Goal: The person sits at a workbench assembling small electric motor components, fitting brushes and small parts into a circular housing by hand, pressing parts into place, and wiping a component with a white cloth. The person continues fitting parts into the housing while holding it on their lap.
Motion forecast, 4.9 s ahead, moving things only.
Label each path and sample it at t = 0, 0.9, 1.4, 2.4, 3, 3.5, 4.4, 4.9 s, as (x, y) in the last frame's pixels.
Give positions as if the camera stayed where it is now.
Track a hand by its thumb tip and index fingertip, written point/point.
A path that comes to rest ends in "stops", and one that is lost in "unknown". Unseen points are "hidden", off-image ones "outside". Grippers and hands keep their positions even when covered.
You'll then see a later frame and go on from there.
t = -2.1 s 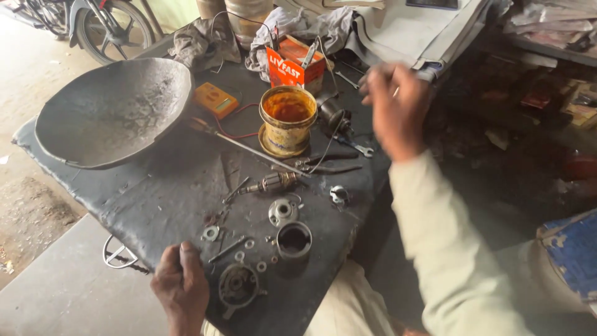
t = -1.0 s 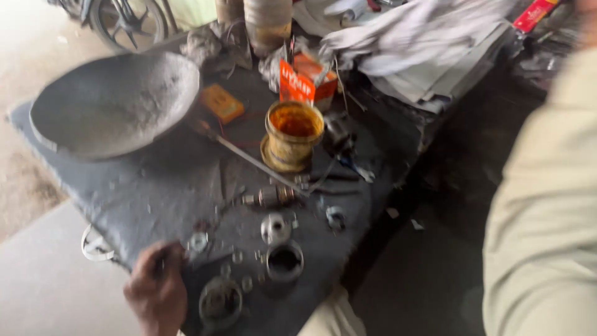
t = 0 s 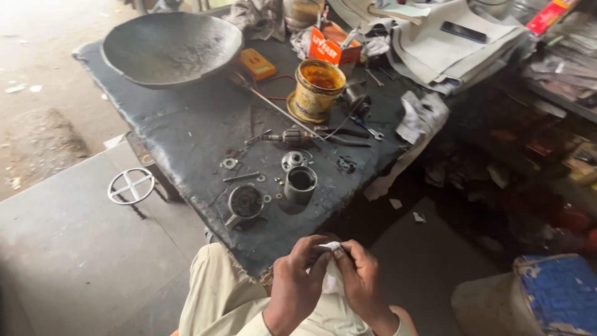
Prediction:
white cloth: (332, 273) (329, 266) (318, 248) (301, 243) (320, 243) (314, 243) (290, 278) (290, 278)
small motor brush with lead: (324, 246) (319, 250) hidden hidden hidden hidden (273, 255) (278, 250)
left hand: (327, 255)/(326, 239) (322, 254)/(321, 241) (322, 258)/(320, 246) (211, 165)/(210, 163) (192, 160)/(195, 155) (213, 199)/(217, 193) (278, 261)/(274, 249) (278, 258)/(274, 251)
right hand: (338, 252)/(333, 254) (340, 253)/(332, 247) (330, 252)/(318, 250) (318, 215)/(308, 214) (340, 218)/(331, 215) (328, 224)/(318, 219) (292, 251)/(282, 254) (295, 249)/(285, 252)

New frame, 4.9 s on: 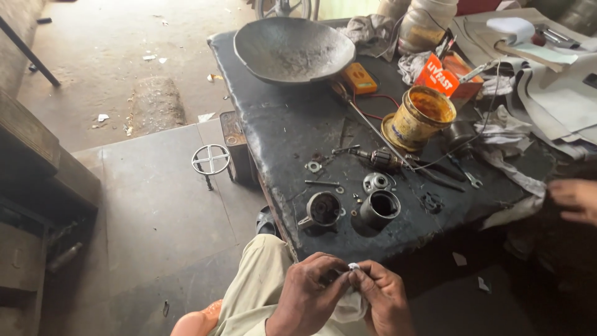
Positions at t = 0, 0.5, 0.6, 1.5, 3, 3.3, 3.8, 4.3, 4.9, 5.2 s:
white cloth: (349, 301) (345, 301) (343, 300) (353, 281) (349, 263) (346, 260) (341, 245) (352, 246) (359, 240) (358, 242)
small motor brush with lead: (347, 269) (345, 267) (343, 265) (329, 254) hidden hidden hidden hidden hidden hidden
left hand: (350, 277)/(347, 268) (343, 272)/(341, 266) (341, 265)/(339, 266) (322, 245)/(328, 251) (327, 224)/(314, 187) (327, 224)/(313, 188) (327, 219)/(308, 186) (329, 228)/(314, 189) (345, 245)/(329, 198) (342, 244)/(327, 197)
right hand: (361, 273)/(350, 273) (356, 274)/(345, 275) (355, 272)/(344, 274) (336, 265)/(341, 251) (327, 198)/(327, 190) (325, 196)/(322, 188) (333, 191)/(329, 185) (346, 216)/(350, 197) (341, 220)/(345, 201) (341, 222)/(344, 202)

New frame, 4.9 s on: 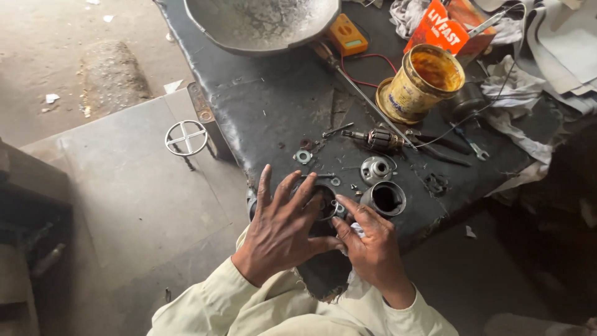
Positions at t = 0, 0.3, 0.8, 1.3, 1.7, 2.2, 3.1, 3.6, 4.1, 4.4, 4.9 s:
white cloth: (356, 243) (356, 244) (353, 244) (353, 244) (354, 243) (355, 241) (350, 280) (352, 281) (351, 279) (350, 279) (344, 246)
left hand: (341, 251)/(317, 194) (338, 248)/(315, 192) (333, 247)/(317, 196) (331, 248)/(318, 191) (329, 247)/(315, 196) (270, 164)/(269, 154) (315, 201)/(325, 178) (316, 212)/(338, 165) (315, 214)/(344, 170) (317, 196)/(330, 179) (297, 231)/(294, 210)
right hand: (334, 221)/(337, 196) (334, 222)/(336, 198) (334, 221)/(336, 196) (333, 223)/(336, 197) (333, 223)/(336, 197) (336, 225)/(339, 198) (335, 226)/(339, 201) (335, 224)/(339, 201) (334, 224)/(338, 202) (334, 227)/(338, 203) (330, 232)/(337, 208)

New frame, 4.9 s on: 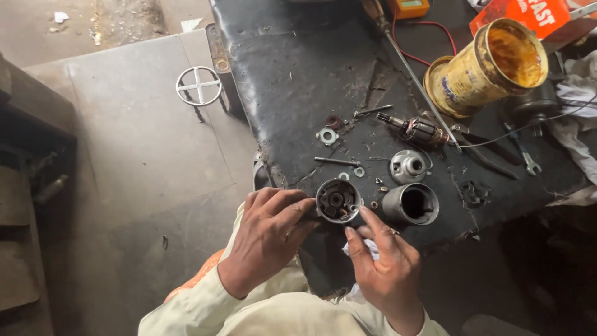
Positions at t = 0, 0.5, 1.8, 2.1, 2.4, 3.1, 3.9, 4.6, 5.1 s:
white cloth: (364, 252) (361, 294) (350, 292) (347, 297) (339, 297) (365, 318) (364, 314) (354, 323) (359, 295)
round metal motor end housing: (337, 201) (335, 199) (322, 203) (320, 202) (320, 204) (326, 213) (319, 213) (322, 212) (328, 213)
left hand: (313, 226)/(313, 202) (310, 218)/(310, 201) (301, 244)/(311, 214) (298, 241)/(310, 218) (295, 242)/(309, 218) (293, 246)/(309, 220) (291, 245)/(301, 224) (296, 244)/(312, 216) (299, 243)/(318, 215)
right hand: (349, 232)/(363, 208) (326, 240)/(332, 208) (335, 215)/(343, 206) (339, 216)/(343, 214) (334, 215)/(340, 218) (351, 246)/(346, 233) (340, 236)/(340, 217) (340, 246)/(337, 221) (346, 241)/(338, 226)

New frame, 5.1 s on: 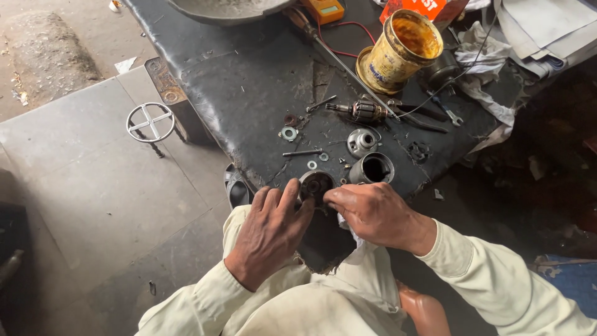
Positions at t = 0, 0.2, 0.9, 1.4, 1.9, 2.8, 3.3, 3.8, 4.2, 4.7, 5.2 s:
white cloth: (359, 246) (359, 245) (358, 259) (356, 232) (355, 233) (225, 48) (233, 63) stops
black brush holder ring: (418, 151) (418, 151) (418, 151) (418, 151) (418, 151) (418, 151) (422, 138) (364, 211) (334, 229) (338, 234) (335, 228)
left hand: (298, 221)/(308, 192) (300, 221)/(306, 196) (300, 219)/(311, 197) (307, 216)/(311, 197) (299, 225)/(297, 195) (260, 76)/(277, 71) (236, 100)/(238, 80) (360, 223)/(362, 195) (320, 233)/(328, 208) (323, 232)/(340, 222) (323, 232)/(328, 213)
right hand: (336, 207)/(327, 197) (327, 200)/(321, 194) (332, 215)/(326, 201) (348, 213)/(345, 195) (355, 212)/(358, 195) (431, 160)/(441, 149) (426, 150)/(433, 140) (388, 204)/(372, 204) (355, 237)/(346, 215) (347, 252)/(350, 224) (345, 243)/(347, 214)

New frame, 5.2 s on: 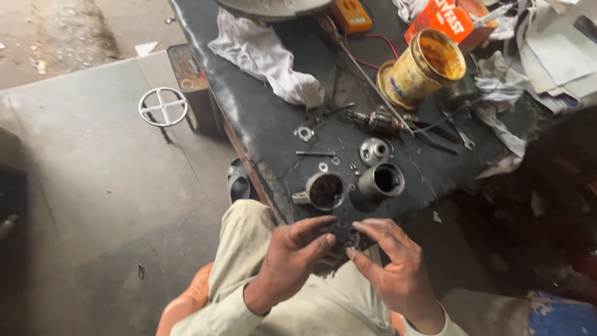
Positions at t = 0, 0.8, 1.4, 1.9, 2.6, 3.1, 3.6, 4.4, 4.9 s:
black brush holder ring: (342, 236) (330, 191) (325, 188) (324, 188) (321, 186) (317, 186) (320, 186) stops
left hand: (330, 238)/(337, 221) (316, 214)/(307, 167) (318, 215)/(311, 168) stops
right hand: (351, 252)/(357, 224) (336, 207)/(345, 182) (332, 205)/(339, 180) (338, 200)/(335, 182) (336, 186)/(328, 172) (331, 183)/(327, 171) (332, 179)/(334, 174) (335, 184)/(337, 176) (332, 182)/(330, 172)

